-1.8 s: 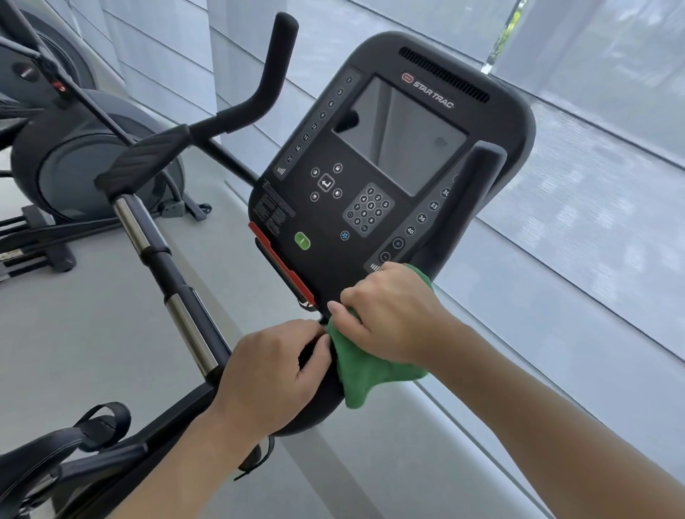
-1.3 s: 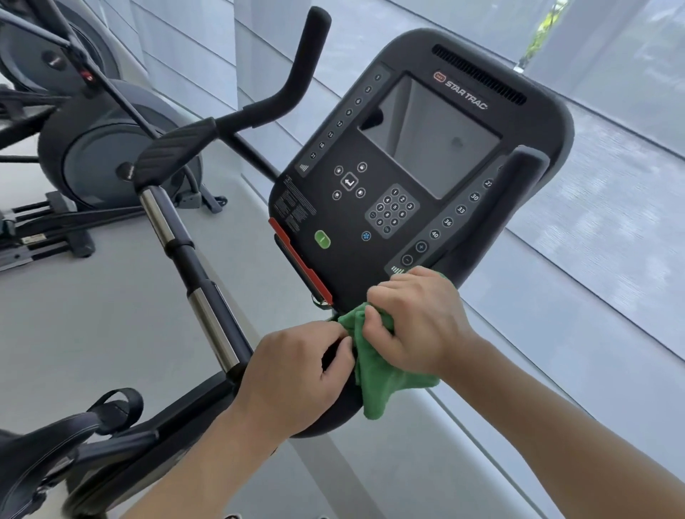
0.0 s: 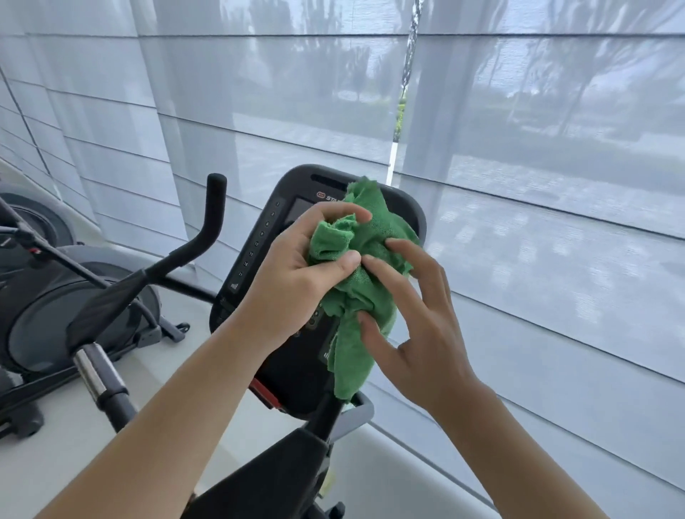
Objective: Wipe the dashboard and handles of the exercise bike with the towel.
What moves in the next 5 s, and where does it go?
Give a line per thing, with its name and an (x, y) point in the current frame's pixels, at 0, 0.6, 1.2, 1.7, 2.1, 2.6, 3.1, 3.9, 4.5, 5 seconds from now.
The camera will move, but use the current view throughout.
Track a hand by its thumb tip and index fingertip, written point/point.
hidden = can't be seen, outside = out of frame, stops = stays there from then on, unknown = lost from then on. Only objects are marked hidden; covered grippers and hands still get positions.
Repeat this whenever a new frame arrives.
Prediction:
green towel: (359, 273) (357, 272) (368, 286) (356, 302) (361, 282) (370, 295) (347, 271) (358, 281) (373, 357) (376, 279)
left hand: (353, 252)/(365, 222) (335, 255)/(343, 234) (328, 307)/(329, 279) (327, 341)/(330, 315) (339, 364)/(340, 345) (329, 363)/(336, 353) (328, 364)/(336, 358) (326, 364)/(333, 377) (324, 362)/(333, 378) (321, 361)/(327, 377)
right hand: (364, 306)/(370, 258) (326, 281)/(346, 247) (331, 269)/(341, 266) (338, 250)/(352, 250) (330, 261)/(344, 262) (335, 268)/(357, 264) (343, 246)/(351, 231) (371, 282)/(396, 246) (379, 359)/(377, 330) (376, 257)/(396, 224)

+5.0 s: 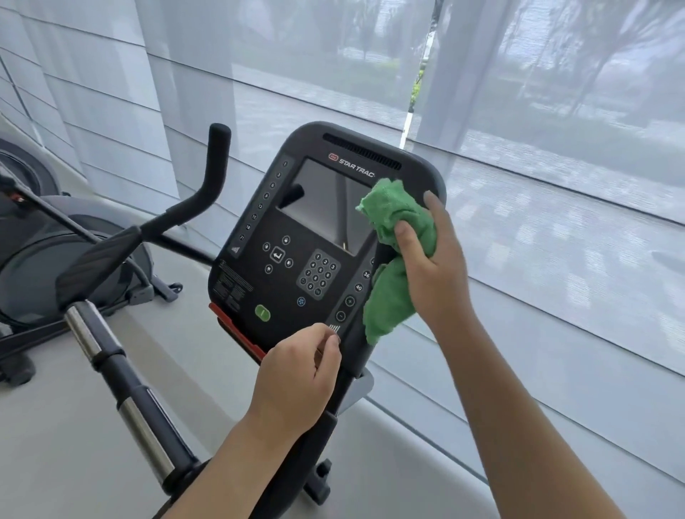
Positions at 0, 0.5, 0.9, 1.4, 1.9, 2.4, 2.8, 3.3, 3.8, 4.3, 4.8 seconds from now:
green towel: (396, 251) (384, 278) (391, 355) (366, 235) (361, 282) (342, 329) (370, 208) (400, 245) (373, 292) (328, 334) (373, 259)
left hand: (332, 334)/(337, 351) (336, 334)/(333, 357) (326, 334)/(334, 353) (323, 338)/(325, 359) (305, 366)/(299, 387) (304, 369)/(293, 394) (306, 368)/(300, 394) (305, 363)/(300, 389) (305, 364)/(292, 391) (302, 366)/(287, 392) (308, 368)/(301, 393)
right hand: (400, 227)/(423, 192) (387, 282)/(395, 256) (392, 345)/(393, 313) (376, 251)/(387, 204) (353, 314)/(360, 312) (333, 347)/(333, 335) (358, 224)/(374, 216) (355, 281)/(361, 291) (319, 331)/(341, 338) (331, 338)/(337, 333) (356, 291)/(360, 267)

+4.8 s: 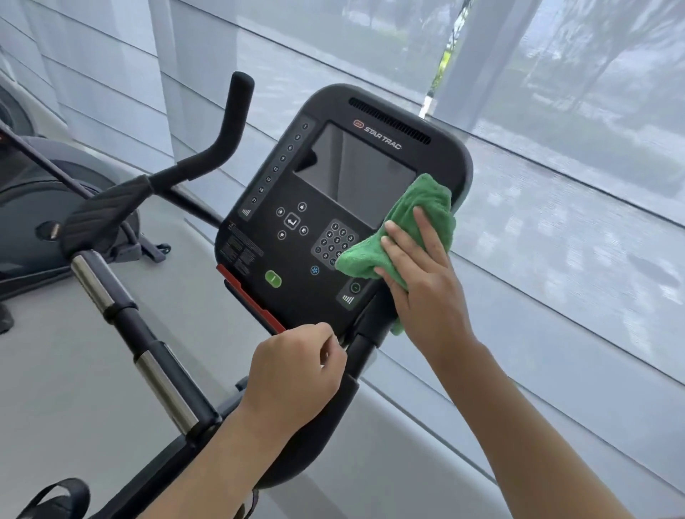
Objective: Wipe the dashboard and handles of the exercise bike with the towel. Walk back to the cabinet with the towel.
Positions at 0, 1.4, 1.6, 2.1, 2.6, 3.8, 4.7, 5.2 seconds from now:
green towel: (405, 233) (428, 236) (407, 296) (380, 333) (354, 371) outside hidden hidden
left hand: (332, 336)/(325, 360) (342, 339)/(336, 362) (339, 339)/(328, 363) (337, 346)/(334, 363) (295, 402)/(307, 372) outside unknown
right hand: (384, 264)/(389, 241) (434, 247)/(468, 206) (409, 299)/(436, 264) (382, 343)/(396, 305) (359, 392)/(361, 351) outside unknown

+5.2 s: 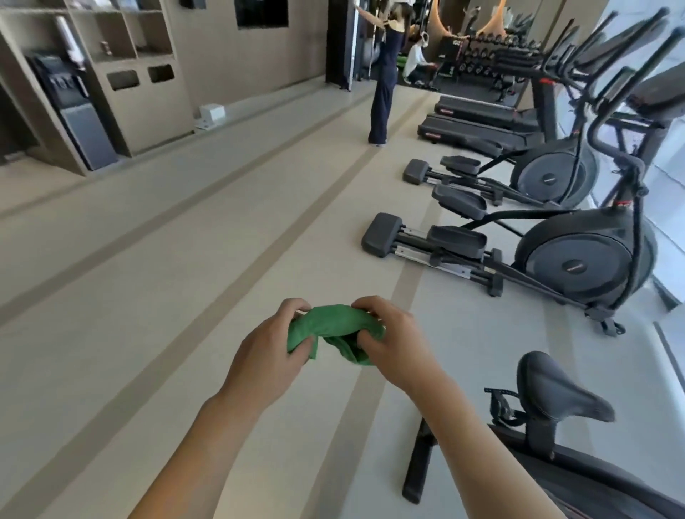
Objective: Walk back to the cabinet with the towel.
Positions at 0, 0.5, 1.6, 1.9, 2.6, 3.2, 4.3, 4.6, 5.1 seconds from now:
green towel: (336, 327) (241, 305) (223, 197) (197, 180) (137, 147) (152, 131) (89, 103) (62, 100) (58, 97)
left hand: (309, 337)/(310, 314) (212, 314)/(216, 299) (203, 191)/(208, 186) (177, 175)/(186, 168) (122, 139)/(124, 141) (137, 123)/(140, 123) (69, 94)/(72, 95) (40, 84)/(43, 94) (39, 87)/(38, 86)
right hand: (367, 333)/(353, 311) (275, 293)/(251, 283) (226, 187)/(220, 184) (207, 180)/(196, 171) (153, 139)/(142, 136) (166, 122)/(158, 119) (106, 99)/(98, 96) (77, 96)/(71, 90) (83, 94)/(73, 88)

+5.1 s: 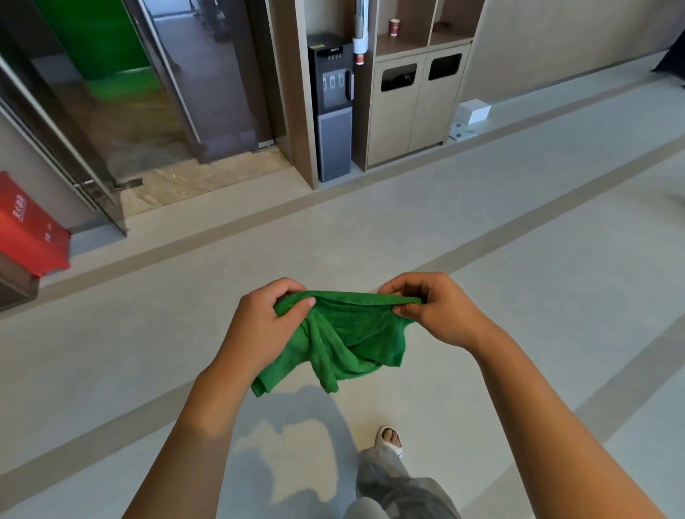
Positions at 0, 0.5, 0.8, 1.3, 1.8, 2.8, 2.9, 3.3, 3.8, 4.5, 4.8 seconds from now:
green towel: (342, 334) (384, 223) (373, 195) (335, 144) (310, 112) (337, 70) (338, 64) (340, 65) (315, 47) (302, 41) (315, 40)
left hand: (310, 299)/(310, 301) (350, 213)/(352, 213) (340, 181)/(341, 185) (307, 137)/(308, 139) (288, 99)/(291, 105) (311, 60)/(316, 61) (314, 53)/(318, 57) (309, 60)/(315, 54) (290, 41)/(293, 40) (281, 32)/(285, 30) (294, 40)/(294, 35)
right hand: (398, 308)/(382, 298) (420, 203)/(417, 199) (406, 173)/(402, 169) (365, 126)/(358, 121) (336, 94)/(333, 90) (358, 59)/(354, 56) (357, 54)/(355, 52) (352, 47)/(349, 48) (332, 34)/(332, 39) (324, 26)/(320, 26) (337, 24)/(333, 26)

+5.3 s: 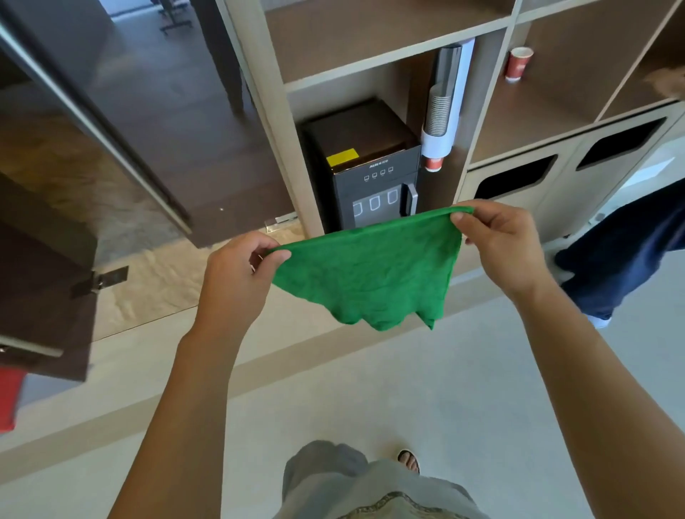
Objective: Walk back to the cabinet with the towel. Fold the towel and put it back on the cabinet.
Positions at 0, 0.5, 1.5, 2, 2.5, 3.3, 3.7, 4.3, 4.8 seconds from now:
green towel: (372, 268) (381, 192) (388, 46) (386, 60) (381, 66) (384, 54) (388, 50) (390, 50) (398, 41)
left hand: (285, 251)/(283, 255) (305, 171)/(309, 170) (314, 11)/(314, 11) (315, 5)/(314, 1) (319, 29)/(315, 21) (366, 36)/(352, 25) (370, 38)/(358, 30) (373, 67)/(370, 53) (360, 45)/(359, 43)
right hand: (456, 214)/(443, 212) (451, 139)/(440, 138) outside outside (407, 4)/outside (396, 27)/(384, 15) (407, 27)/(395, 19) (422, 53)/(409, 36) (455, 18)/(436, 15)

